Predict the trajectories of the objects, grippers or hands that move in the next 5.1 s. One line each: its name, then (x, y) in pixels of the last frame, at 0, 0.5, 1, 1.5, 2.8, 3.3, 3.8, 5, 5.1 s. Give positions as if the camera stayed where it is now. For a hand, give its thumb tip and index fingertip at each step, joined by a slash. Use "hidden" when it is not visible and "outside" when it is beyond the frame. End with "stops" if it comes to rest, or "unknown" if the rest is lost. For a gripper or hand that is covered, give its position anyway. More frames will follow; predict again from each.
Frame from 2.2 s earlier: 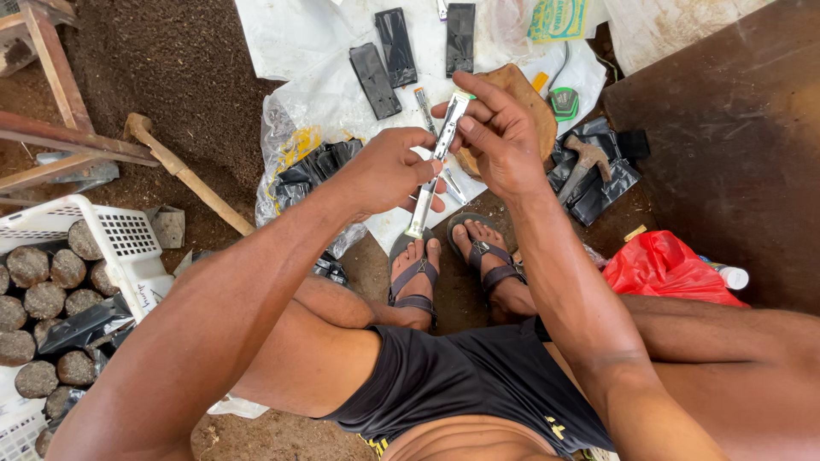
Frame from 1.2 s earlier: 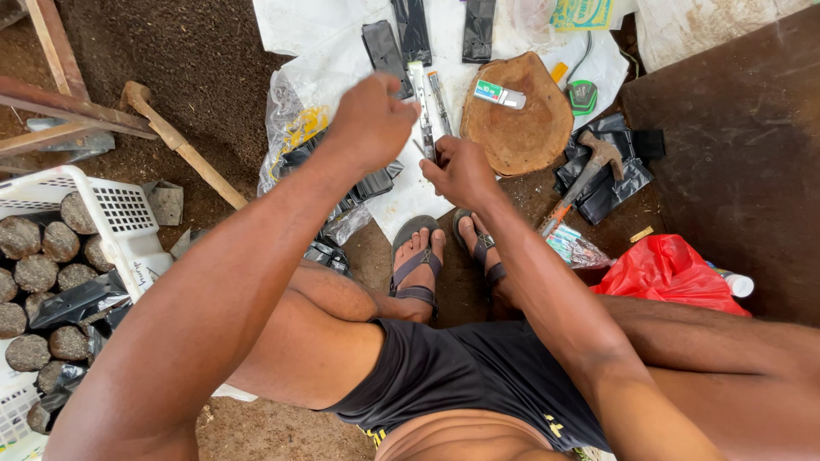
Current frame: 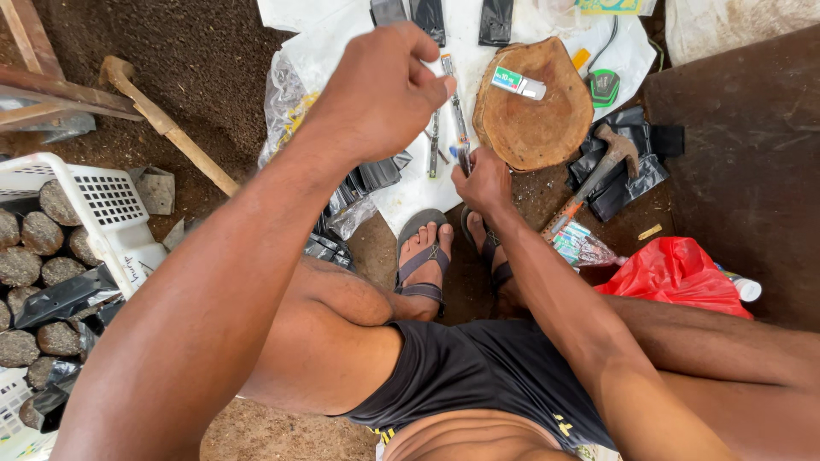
metal stapler with blue tips: (463, 159) (521, 126) (559, 131) (569, 117) (523, 29) (511, 13) (467, 87) (474, 90) (477, 90)
left hand: (445, 86)/(423, 62) (478, 128)/(472, 117) (505, 145)/(506, 118) (486, 119)/(489, 91) (495, 34)/(470, 107) (486, 34)/(465, 101) (472, 48)/(471, 103) (471, 65)/(487, 108) (474, 64)/(488, 109)
right hand: (456, 169)/(472, 166) (468, 129)/(479, 111) (507, 141)/(519, 130) (567, 129)/(579, 113) (523, 90)/(526, 86) (520, 96)/(529, 92) (524, 91)/(531, 82) (530, 88)/(537, 85) (530, 95)/(539, 97)

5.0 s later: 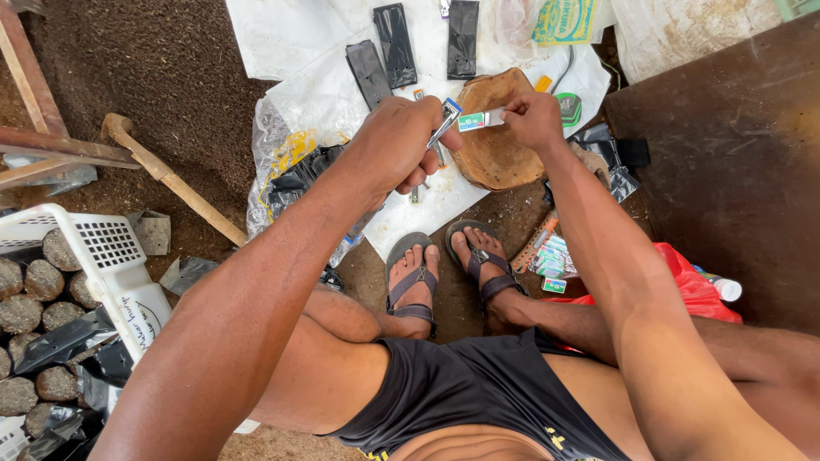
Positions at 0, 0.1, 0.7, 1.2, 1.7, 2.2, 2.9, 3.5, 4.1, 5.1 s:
metal stapler with blue tips: (423, 151) (425, 150) (426, 142) (407, 173) (442, 122) (421, 131) (420, 140) (433, 155) (434, 226) (430, 240)
strip of staples: hidden hidden (511, 141) (510, 141) (509, 114) (506, 42) (496, 44) (503, 68) hidden hidden
left hand: (431, 114)/(453, 149) (434, 113)/(454, 151) (443, 92)/(453, 143) (434, 114)/(455, 143) (457, 99)/(455, 142) (463, 86)/(459, 134) (426, 107)/(460, 94) (440, 156)/(448, 126) (445, 233)/(472, 171) (442, 255)/(486, 201)
right hand: (504, 115)/(510, 112) (505, 121)/(513, 122) (517, 137)/(523, 147) (512, 155)/(518, 143) (521, 73)/(527, 64) (504, 64)/(511, 34) (494, 66)/(509, 39) (503, 90)/(512, 56) (491, 240)/(464, 218) (480, 252)/(453, 239)

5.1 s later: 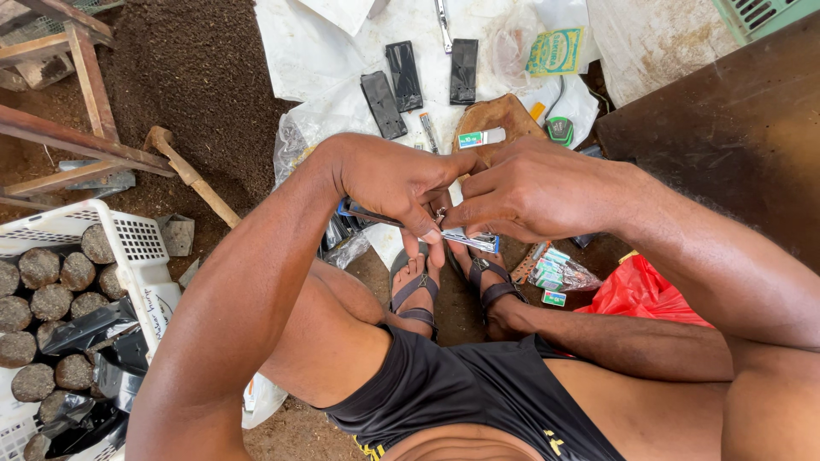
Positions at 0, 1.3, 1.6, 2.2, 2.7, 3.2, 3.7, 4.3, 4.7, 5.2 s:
metal stapler with blue tips: (429, 228) (407, 194) (426, 186) (437, 180) (450, 173) (457, 180) (456, 153) (480, 109) (451, 150) (409, 117)
left hand: (439, 239)/(484, 196) (425, 202)/(430, 159) (444, 195)/(453, 153) (455, 180)/(460, 152) (459, 171)/(472, 153) (463, 176)/(472, 155) (462, 143)/(456, 126) (463, 128)/(459, 126) (392, 70)/(382, 59) (337, 48)/(326, 36)
right hand: (475, 240)/(450, 226) (454, 194)/(449, 166) (452, 172)/(460, 135) (457, 164)/(482, 117) (470, 142)/(473, 146) (472, 145)/(474, 146) (485, 154)/(488, 107) (470, 114)/(469, 116) (438, 161)/(446, 154) (400, 117)/(408, 121)

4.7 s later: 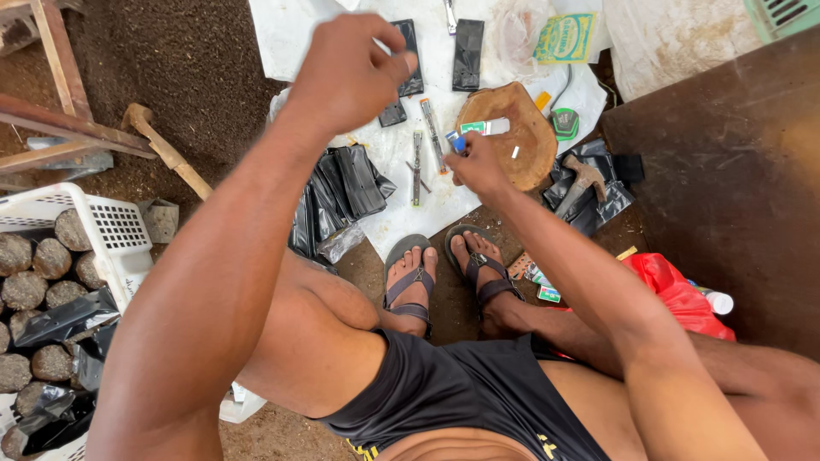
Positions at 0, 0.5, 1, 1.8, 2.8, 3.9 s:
metal stapler with blue tips: (457, 143) (409, 102) (400, 93) (559, 68) (495, 167) (558, 230)
stack of folded black plastic bags: (391, 111) (391, 111) (391, 111) (449, 29) (488, 43) (495, 92)
left hand: (407, 64)/(396, 50) (352, 39)/(339, 25) (347, 55)/(333, 37) (457, 51)/(475, 5) (518, 109)/(553, 34) (528, 119)/(543, 45)
right hand: (444, 155)/(453, 147) (403, 105)/(411, 111) (386, 111)/(399, 111) (505, 70)/(492, 58) (479, 183)/(507, 157) (554, 85)/(540, 67)

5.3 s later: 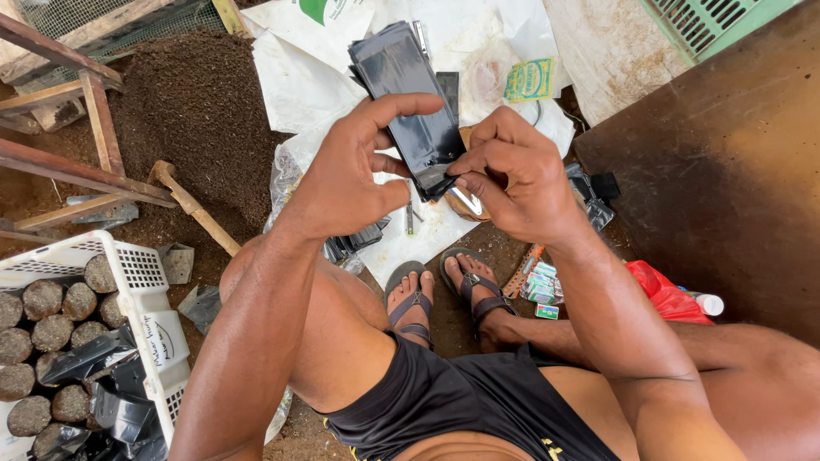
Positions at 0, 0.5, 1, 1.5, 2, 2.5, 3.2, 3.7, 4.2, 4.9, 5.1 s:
stack of folded black plastic bags: (407, 110) (430, 128) (428, 140) (445, 151) (445, 150) (446, 150) (440, 141) (444, 131) (439, 115) stops
left hand: (409, 187)/(437, 106) (440, 203)/(450, 110) (443, 208)/(453, 117) (447, 217)/(466, 129) (447, 210)/(471, 132) (442, 206)/(471, 128) (439, 192)/(453, 106) (442, 194)/(446, 92) (421, 130)/(395, 94) (429, 130)/(436, 120) (426, 128)/(435, 119)
right hand: (461, 182)/(458, 170) (459, 172)/(465, 167) (454, 188)/(461, 180) (457, 204)/(447, 175) (455, 184)/(463, 170) (455, 175)/(464, 161) (448, 217)/(450, 170) (456, 161)/(465, 156) (443, 135)/(459, 116) (449, 132)/(458, 121) (443, 121)/(456, 115)

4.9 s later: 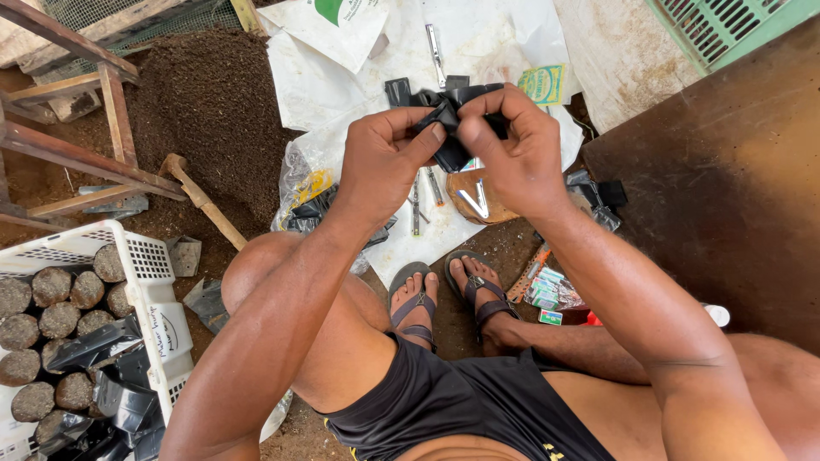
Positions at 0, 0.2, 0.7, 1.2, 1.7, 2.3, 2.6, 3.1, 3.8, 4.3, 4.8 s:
stack of folded black plastic bags: (452, 122) (452, 120) (456, 119) (461, 118) (458, 118) (449, 116) (451, 116) (448, 114) (452, 103) (451, 102) (453, 111)
left hand: (442, 129)/(448, 120) (439, 128)/(447, 120) (437, 124)/(446, 117) (453, 126)/(443, 132) (448, 126)/(436, 124) (437, 110)/(436, 99) (438, 112)/(438, 100) (435, 111)/(433, 87) (445, 125)/(433, 97) (441, 124)/(422, 98) (434, 118)/(418, 96)
right hand: (461, 132)/(470, 121) (455, 121)/(468, 117) (465, 113)/(472, 118) (463, 121)/(477, 130) (468, 114)/(482, 124) (467, 130)/(454, 103) (467, 128)/(464, 110) (483, 106)/(470, 88) (459, 129)/(473, 118) (461, 114)/(478, 116) (449, 143)/(454, 94)

